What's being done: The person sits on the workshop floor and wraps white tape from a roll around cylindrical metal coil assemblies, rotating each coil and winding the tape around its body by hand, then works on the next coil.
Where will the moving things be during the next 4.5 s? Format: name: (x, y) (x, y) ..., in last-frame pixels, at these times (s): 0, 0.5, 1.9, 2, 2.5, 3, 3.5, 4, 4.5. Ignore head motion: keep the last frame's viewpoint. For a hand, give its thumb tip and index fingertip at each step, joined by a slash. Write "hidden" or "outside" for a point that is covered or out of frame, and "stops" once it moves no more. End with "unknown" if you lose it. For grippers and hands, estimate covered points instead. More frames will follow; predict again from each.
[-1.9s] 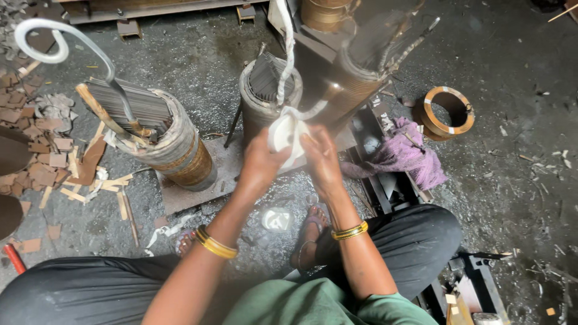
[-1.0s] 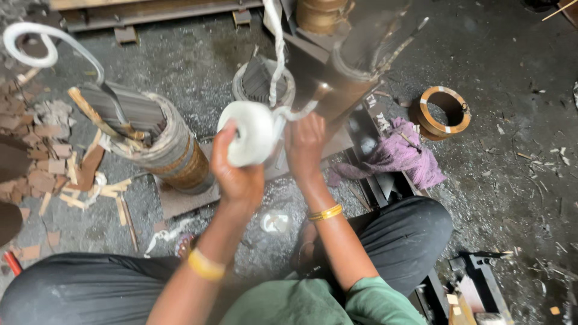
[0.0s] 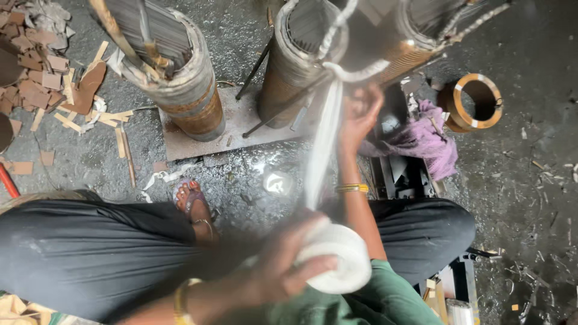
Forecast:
white tape roll: (332, 259) (276, 183) (253, 249) (245, 225) (179, 185) (269, 166) (339, 122) (314, 98) (306, 105)
flat metal knife blade: hidden hidden (385, 120) (375, 109) (307, 116) (303, 132) (374, 106) (319, 122) (314, 122)
left hand: (331, 265)/(330, 243) (283, 188)/(285, 177) (267, 253)/(263, 222) (260, 227)/(251, 204) (203, 182)/(185, 168) (280, 167)/(277, 154) (167, 90)/(162, 89) (147, 46)/(122, 31) outside
right hand: (346, 101)/(356, 91) (301, 114)/(310, 104) (359, 128)/(356, 124) (351, 124)/(343, 123) (297, 115)/(295, 109) (294, 157)/(290, 150) (339, 122)/(354, 113) (309, 91)/(321, 89) (299, 108)/(309, 107)

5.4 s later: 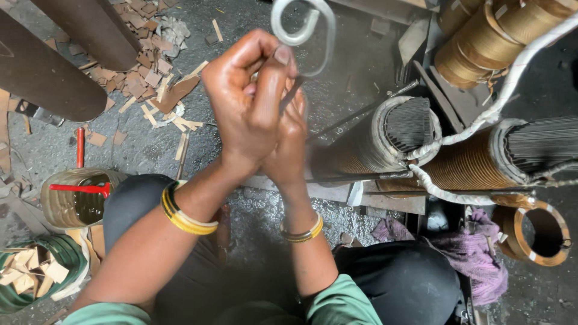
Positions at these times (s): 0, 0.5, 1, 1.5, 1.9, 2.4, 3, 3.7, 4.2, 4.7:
brown paper-covered coil lead: hidden hidden (254, 100) (249, 97) (245, 94) (240, 92) (235, 106) (234, 107) (205, 99) (210, 96)
left hand: (279, 55)/(283, 78) (274, 80)/(282, 71) (278, 85)/(246, 74) (236, 35)/outside (240, 10)/outside (253, 51)/(231, 63) (244, 115)/(252, 122) (228, 108)/(243, 122) (189, 95)/(214, 113) (178, 71)/(210, 99)
right hand: (245, 115)/(254, 90) (251, 135)/(286, 68) (326, 114)/(318, 63) (277, 52)/(260, 52) (279, 49)/(262, 48) (292, 43)/(280, 32) (326, 64)/(298, 53) (316, 65)/(296, 55) (315, 66)/(291, 57) (311, 64)/(297, 55)

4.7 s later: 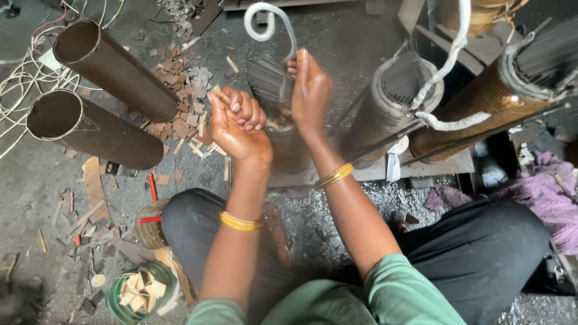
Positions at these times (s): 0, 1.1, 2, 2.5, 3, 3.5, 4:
brown paper-covered coil lead: (231, 103) (233, 125) (239, 129) (243, 124) (248, 125) (244, 122) (244, 117)
left hand: (204, 92)/(232, 107) (190, 155)/(233, 140) (229, 110)/(242, 135) (254, 126)/(245, 117) (232, 134)/(228, 133) (239, 127)/(243, 128) (263, 121)/(256, 112)
right hand: (304, 55)/(292, 53) (299, 66)/(292, 61) (300, 62)/(290, 57) (299, 58)/(287, 56) (366, 189)/(367, 180) (388, 154)/(395, 152) (395, 159)/(397, 151)

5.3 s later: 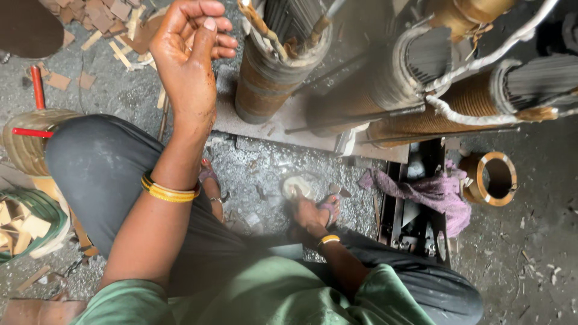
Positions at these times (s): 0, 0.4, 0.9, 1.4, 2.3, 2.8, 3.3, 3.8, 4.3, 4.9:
white tape roll: (359, 127) (359, 127) (359, 127) (359, 127) (359, 127) (359, 127) (359, 127) (359, 127) (369, 145) (386, 175)
left hand: (213, 18)/(216, 14) (205, 14)/(211, 11) (201, 21)/(206, 17) (199, 26)/(206, 22) (180, 30)/(187, 22) (197, 33)/(203, 28) (207, 43)/(216, 41) (207, 54)/(212, 46) (250, 120)/(245, 116) (342, 189)/(360, 142)
right hand: (291, 206)/(298, 185) (299, 128)/(331, 96) (238, 98)/(280, 61) (245, 94)/(230, 72) (279, 110)/(279, 74) (285, 92)/(296, 32) (279, 107)/(263, 79) (268, 130)/(290, 96) (367, 109)/(366, 105) (378, 185)/(391, 169)

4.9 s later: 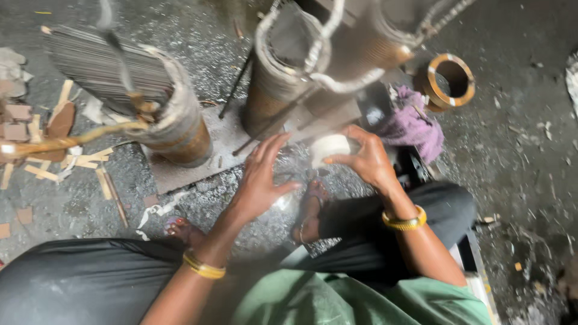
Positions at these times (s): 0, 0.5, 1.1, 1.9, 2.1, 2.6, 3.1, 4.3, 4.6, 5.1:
white tape roll: (330, 149) (461, 196) (383, 192) (290, 115) (298, 131) (299, 198) (309, 196) (176, 254) (118, 221) (56, 110)
left hand: (296, 186)/(285, 136) (290, 203)/(297, 200) (222, 173)/(221, 168) outside (95, 107)/(78, 84) (145, 110)/(131, 114) (151, 117)/(146, 112) (183, 249)/(182, 230) (122, 220)/(121, 207) (53, 109)/(54, 102)
right hand: (328, 163)/(332, 141) (452, 203)/(461, 168) (383, 199)/(387, 170) (304, 124)/(309, 84) (300, 134)/(298, 96) (305, 200)/(294, 166) (315, 199)/(305, 161) (193, 253)/(185, 219) (146, 188)/(124, 153) (110, 195)/(108, 153)

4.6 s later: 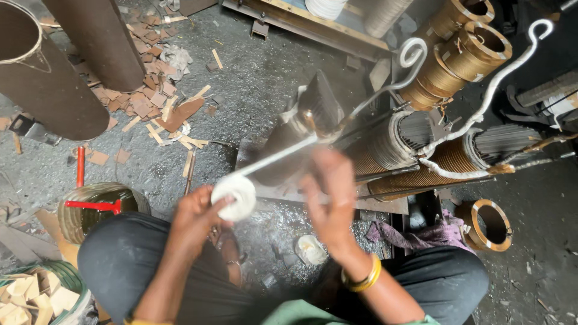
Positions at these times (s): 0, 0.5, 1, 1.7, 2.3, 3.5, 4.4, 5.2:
white tape roll: (234, 198) (248, 111) (259, 91) (283, 185) (336, 162) (285, 210) (285, 215) (323, 209)
left hand: (231, 198)/(231, 190) (244, 110)/(243, 105) (261, 99)/(252, 75) (279, 189)/(285, 179) (275, 170)/(281, 134) (281, 219)/(288, 202) (283, 214)/(283, 204) (293, 217)/(303, 194)
right hand: (303, 181)/(310, 155) (300, 174)/(294, 150) (266, 112)/(238, 64) (295, 202)/(309, 176) (320, 181)/(331, 154) (284, 222)/(310, 199) (313, 232)/(319, 213) (309, 219)/(326, 195)

